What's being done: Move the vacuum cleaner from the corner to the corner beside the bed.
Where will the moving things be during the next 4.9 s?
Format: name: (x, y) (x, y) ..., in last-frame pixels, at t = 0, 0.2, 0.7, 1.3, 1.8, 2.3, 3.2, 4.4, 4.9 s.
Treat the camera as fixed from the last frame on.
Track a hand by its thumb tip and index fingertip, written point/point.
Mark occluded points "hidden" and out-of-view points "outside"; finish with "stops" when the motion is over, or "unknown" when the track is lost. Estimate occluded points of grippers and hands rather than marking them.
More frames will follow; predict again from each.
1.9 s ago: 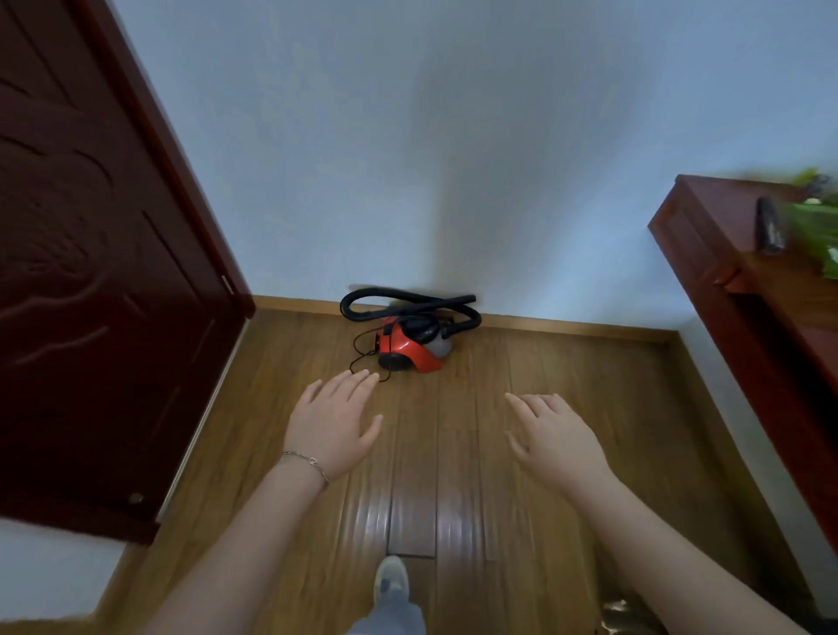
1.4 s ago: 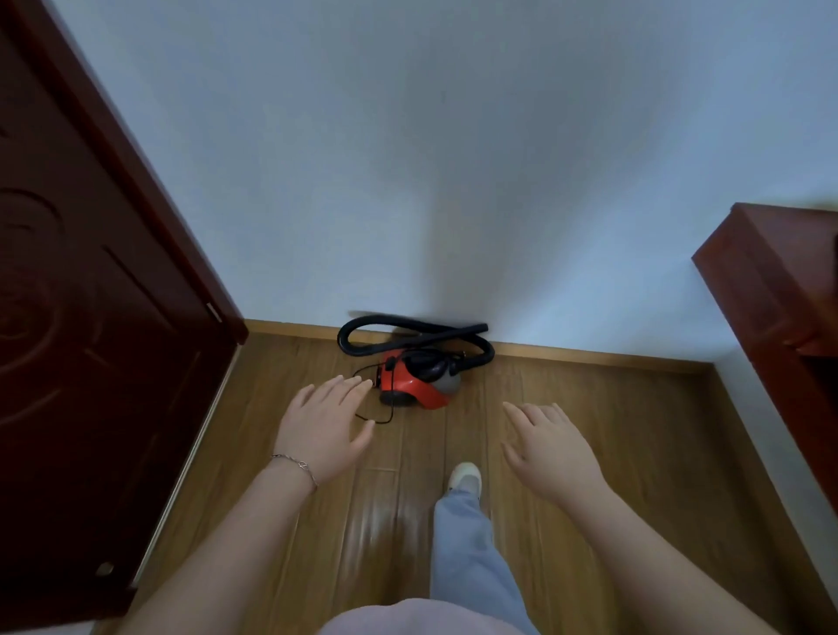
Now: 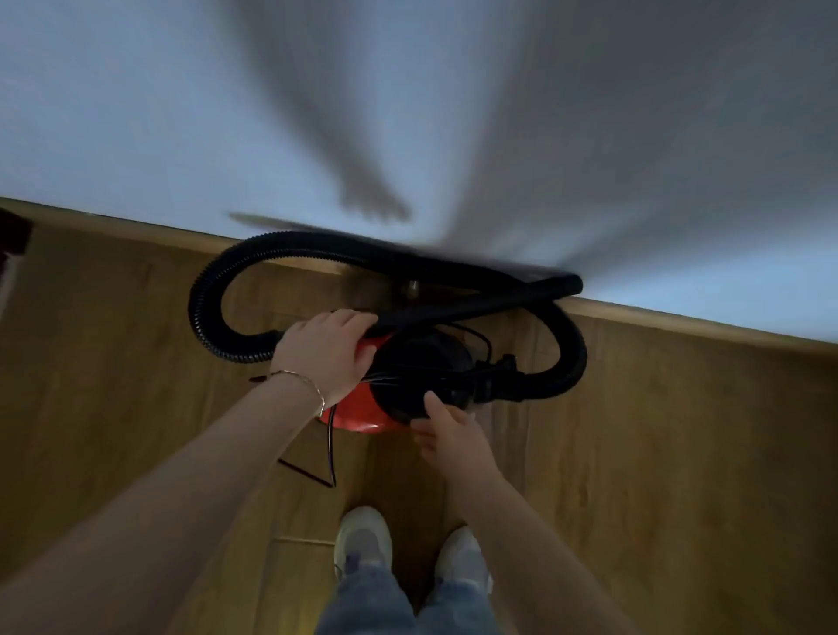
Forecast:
red and black vacuum cleaner: (399, 380) (399, 380) (402, 387) (424, 564) outside hidden hidden hidden hidden
black vacuum wand with hose: (452, 309) (452, 310) (458, 321) (472, 371) hidden hidden hidden hidden hidden
left hand: (375, 336)/(376, 303) (364, 333)/(366, 299) (377, 347)/(381, 314) (359, 551)/(357, 475) unknown
right hand: (424, 395)/(412, 410) (418, 374)/(406, 383) (419, 379)/(415, 369) (426, 563)/(403, 585) unknown

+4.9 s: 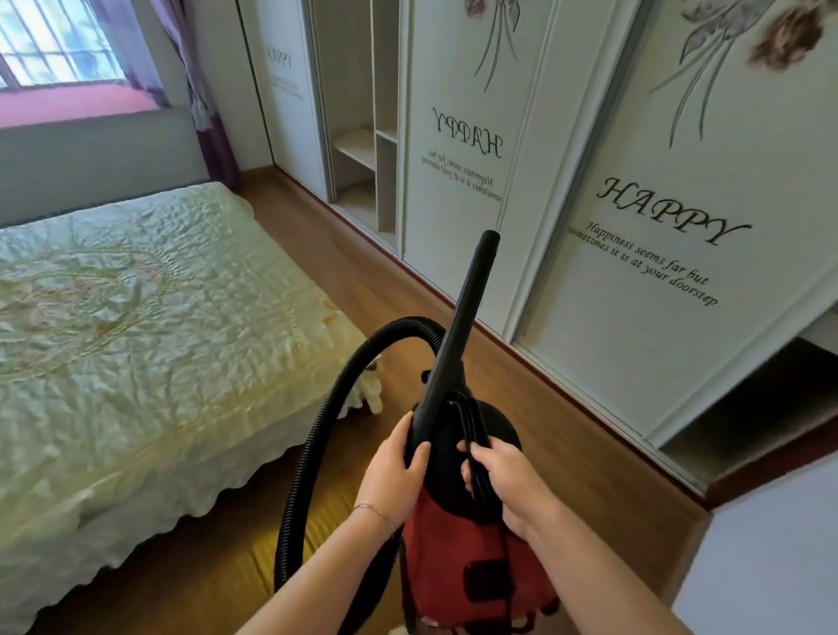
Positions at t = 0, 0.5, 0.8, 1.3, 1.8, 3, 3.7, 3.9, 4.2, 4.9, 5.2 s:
red and black vacuum cleaner: (471, 517) (489, 362) (491, 298) (449, 231) (392, 176) (316, 120) (283, 99) (275, 91) (266, 85) (205, 78) (174, 78)
black vacuum wand with hose: (453, 347) (475, 259) (463, 221) (407, 177) (351, 134) (284, 89) (253, 73) (246, 68) (233, 65) (160, 62) (121, 62)
left hand: (429, 438)/(420, 405) (459, 324)/(449, 303) (458, 270)/(454, 253) (414, 217)/(408, 206) (361, 167)/(353, 161) (294, 113)/(289, 106) (263, 95)/(259, 86) (258, 89)/(254, 82) (248, 84)/(241, 82) (187, 79)/(178, 79) (155, 79)/(145, 81)
right hand: (471, 442)/(456, 451) (489, 316)/(478, 320) (481, 267)/(472, 271) (437, 208)/(432, 211) (382, 158)/(377, 162) (305, 110)/(301, 109) (273, 92)/(269, 90) (265, 85)/(262, 84) (253, 80)/(251, 79) (192, 76)/(188, 76) (159, 74)/(156, 75)

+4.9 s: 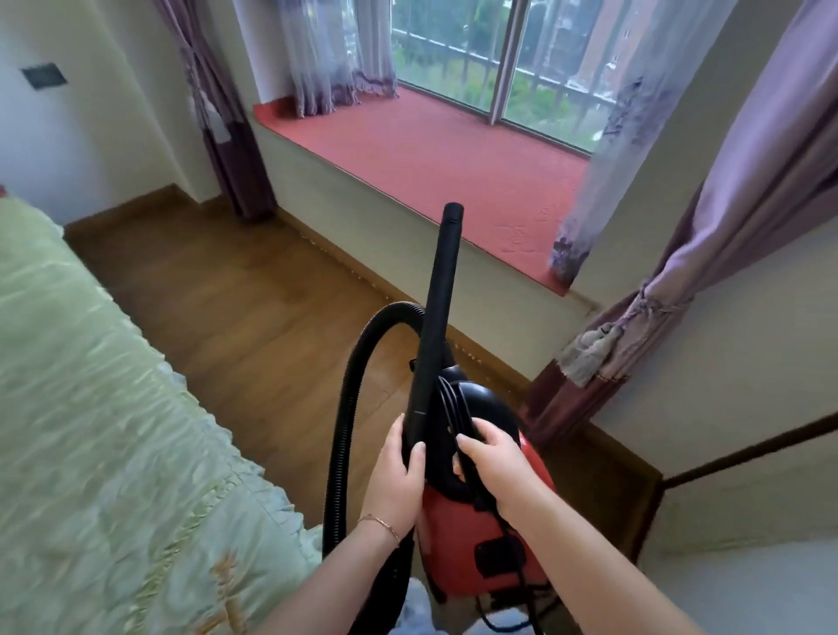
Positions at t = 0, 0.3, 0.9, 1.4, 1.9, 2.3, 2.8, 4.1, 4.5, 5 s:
red and black vacuum cleaner: (479, 491) (412, 408) (326, 276) (252, 228) (175, 174) (137, 148) (97, 128) (139, 198) (155, 220) (164, 226)
black vacuum wand with hose: (433, 327) (346, 265) (232, 186) (152, 153) (74, 100) (44, 77) (20, 62) (109, 140) (133, 171) (139, 184)
black power plug with cord: hidden hidden hidden hidden hidden hidden hidden (111, 169) (135, 191) (141, 201)
left hand: (421, 440)/(413, 405) (354, 361)/(339, 341) (267, 250)/(246, 255) (193, 206)/(173, 213) (109, 140)/(97, 154) (75, 112)/(68, 127) (40, 100)/(27, 101) (100, 166)/(96, 161) (119, 195)/(118, 192) (127, 211)/(124, 208)
right hand: (456, 440)/(442, 430) (389, 354)/(375, 351) (294, 234)/(288, 234) (213, 185)/(208, 186) (136, 131)/(132, 130) (102, 111)/(97, 106) (62, 91)/(55, 89) (125, 175)/(119, 173) (145, 198)/(139, 197) (155, 206)/(150, 205)

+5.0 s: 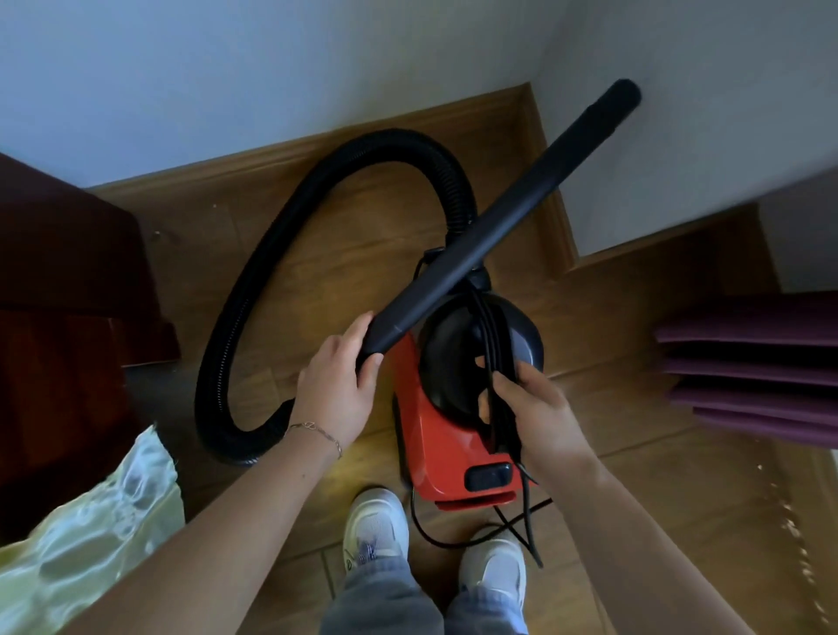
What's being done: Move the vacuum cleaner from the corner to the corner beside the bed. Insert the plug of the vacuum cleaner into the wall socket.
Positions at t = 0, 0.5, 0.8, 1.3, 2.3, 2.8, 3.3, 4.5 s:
red and black vacuum cleaner: (466, 393) (496, 385) (490, 381) (490, 386) (476, 380) stops
black vacuum wand with hose: (481, 236) (500, 236) (466, 227) (435, 220) stops
black power plug with cord: (435, 257) (443, 251) (448, 248) (456, 243) stops
left hand: (378, 349)/(371, 302) (393, 350)/(385, 304) (364, 332)/(352, 298) (396, 373)/(393, 365) (357, 390)/(346, 381) (367, 421)/(363, 391) (443, 411)/(432, 348) (490, 407)/(498, 409)
right hand: (493, 375)/(477, 368) (526, 373)/(509, 373) (524, 370)/(503, 370) (524, 368)/(501, 361) (506, 361)/(484, 349) (506, 374)/(534, 319) (760, 508)/(791, 395) (519, 429)/(514, 397)

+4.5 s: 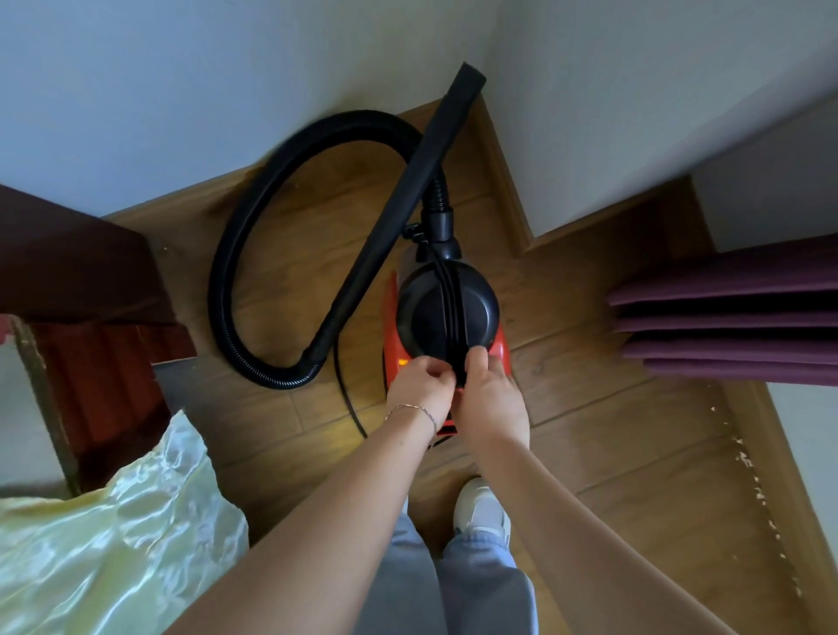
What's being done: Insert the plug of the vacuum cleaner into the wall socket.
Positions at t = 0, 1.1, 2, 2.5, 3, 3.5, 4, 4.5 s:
black power plug with cord: (414, 233) (423, 231) outside outside outside outside outside outside
left hand: (447, 367)/(455, 369) (464, 257)/(483, 255) unknown
right hand: (473, 383)/(469, 359) (536, 526)/(537, 531) (609, 338)/(610, 333) (565, 279)/(557, 268) (466, 223)/(443, 188) outside outside unknown

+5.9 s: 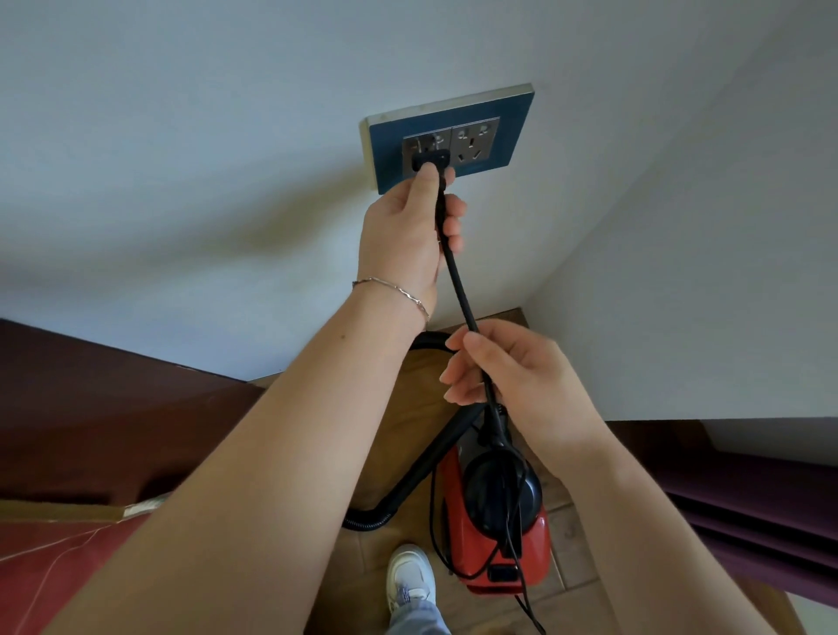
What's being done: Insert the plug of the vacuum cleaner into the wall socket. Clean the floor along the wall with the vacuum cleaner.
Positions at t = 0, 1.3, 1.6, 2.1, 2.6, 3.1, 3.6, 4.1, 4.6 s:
black vacuum wand with hose: (452, 432) (452, 432) (452, 432) (452, 432) (452, 432) (452, 432) (452, 432) (474, 406) (394, 431)
black power plug with cord: (431, 161) (428, 152) (427, 144) (424, 147) (423, 144) (424, 141) hidden hidden hidden
left hand: (426, 169)/(461, 178) (429, 162)/(458, 177) (431, 149)/(456, 165) (431, 147)/(457, 169) (430, 146)/(453, 165) (399, 358)/(424, 363) (426, 455)/(431, 445) (437, 462)/(431, 447) (414, 524)/(403, 514)
right hand: (464, 334)/(443, 350) (479, 323)/(456, 354) (486, 308)/(464, 335) (482, 332)/(457, 330) (480, 346)/(459, 348) (514, 408)/(505, 377) (452, 495)/(445, 479) (440, 439)/(455, 433) (393, 485)/(400, 464)

